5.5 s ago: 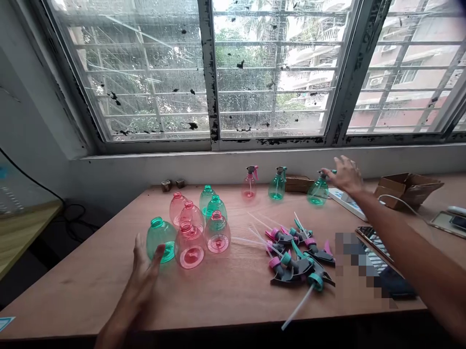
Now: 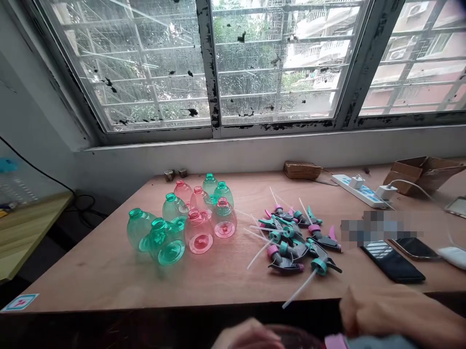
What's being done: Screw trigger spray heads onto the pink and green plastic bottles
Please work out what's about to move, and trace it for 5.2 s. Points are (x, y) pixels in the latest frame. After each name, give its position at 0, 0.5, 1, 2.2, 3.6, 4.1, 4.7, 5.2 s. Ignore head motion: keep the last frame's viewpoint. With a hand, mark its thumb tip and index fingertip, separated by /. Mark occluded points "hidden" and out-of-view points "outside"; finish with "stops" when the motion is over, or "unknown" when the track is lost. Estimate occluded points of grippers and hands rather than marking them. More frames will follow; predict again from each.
pink plastic bottle: hidden hidden hidden (174, 275) (174, 275) (174, 275) (226, 265) (249, 261)
pink and grey spray head: hidden hidden (329, 260) (320, 230) (324, 235) (324, 235) (319, 240) (403, 241)
pile of trigger spray heads: (297, 241) (297, 241) (297, 241) (288, 216) (296, 223) stops

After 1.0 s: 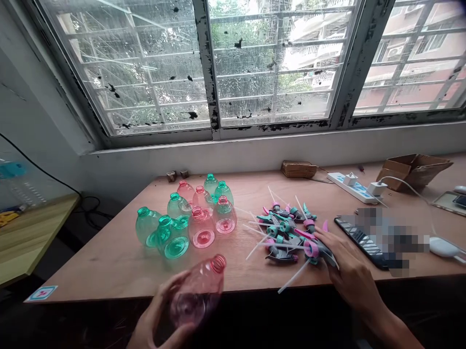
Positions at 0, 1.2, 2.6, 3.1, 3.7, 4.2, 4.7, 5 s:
pink plastic bottle: hidden (181, 264) (181, 264) (181, 264) (227, 255) (247, 252) (249, 257) (258, 249)
pink and grey spray head: (319, 249) (313, 224) (315, 228) (315, 228) (312, 232) (374, 227) (354, 254) (304, 255)
pile of trigger spray heads: (290, 234) (282, 210) (286, 215) stops
right hand: (322, 253)/(311, 232) (269, 222)/(269, 203) (276, 267)/(271, 246) (280, 259)/(274, 244) (305, 235)/(308, 225) (391, 230)/(367, 221) (377, 248)/(348, 240) (294, 259)/(290, 248)

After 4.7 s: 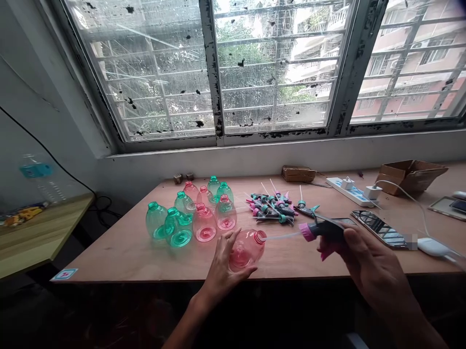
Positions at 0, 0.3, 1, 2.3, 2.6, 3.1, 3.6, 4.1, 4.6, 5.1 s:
pink plastic bottle: (246, 249) (254, 243) (256, 247) stops
pink and grey spray head: (326, 235) (291, 241) (293, 247) stops
left hand: (255, 268)/(241, 230) (255, 259)/(245, 227) (256, 272)/(241, 223) (247, 249)/(237, 223) (257, 273)/(234, 222) (256, 276)/(239, 225) (255, 272)/(239, 226) (258, 277)/(240, 226) stops
right hand: (348, 231)/(327, 228) (284, 247)/(282, 240) (280, 248)/(281, 243) (281, 250)/(282, 245) (282, 249)/(282, 244) (282, 251)/(281, 245) (282, 249)/(281, 245) (283, 246)/(282, 244) (282, 249)/(281, 246) (282, 250)/(281, 247)

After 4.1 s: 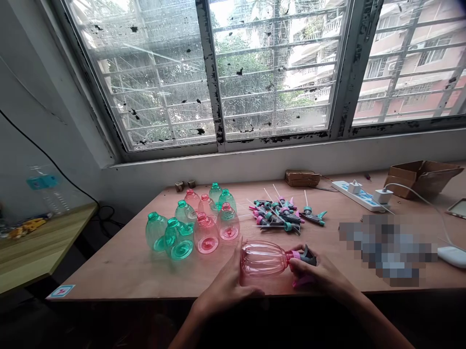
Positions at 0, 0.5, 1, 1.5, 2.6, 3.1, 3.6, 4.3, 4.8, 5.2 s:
left hand: (264, 295)/(243, 236) (262, 296)/(242, 236) (261, 293)/(242, 236) (260, 289)/(245, 237) (257, 285)/(243, 237) (256, 281)/(245, 238) (256, 280)/(247, 241) stops

